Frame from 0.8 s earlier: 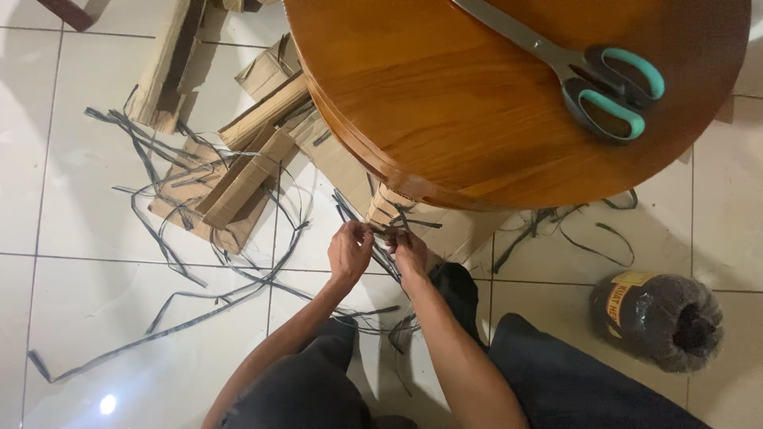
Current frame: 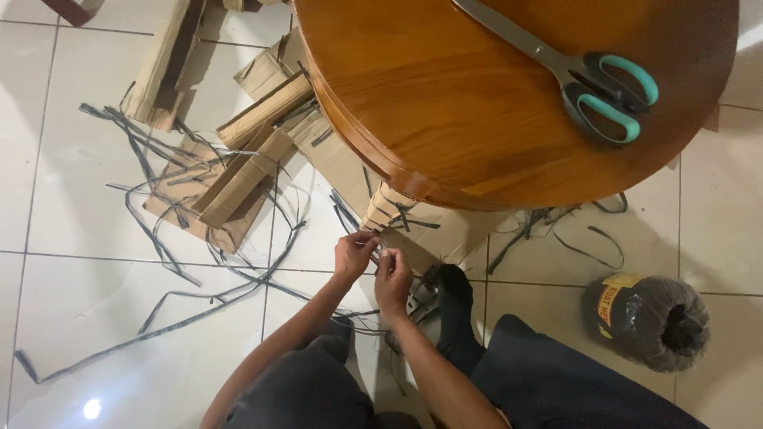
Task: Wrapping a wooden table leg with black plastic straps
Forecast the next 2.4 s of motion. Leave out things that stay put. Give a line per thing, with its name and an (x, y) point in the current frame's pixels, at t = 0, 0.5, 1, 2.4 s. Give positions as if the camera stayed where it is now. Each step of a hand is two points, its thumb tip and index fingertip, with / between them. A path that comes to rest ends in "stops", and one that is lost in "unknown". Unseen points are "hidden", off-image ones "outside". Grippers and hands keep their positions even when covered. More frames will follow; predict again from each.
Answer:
right hand: (385, 252)/(380, 258) (397, 249)/(389, 254) (392, 253)/(385, 265) (403, 248)/(400, 260)

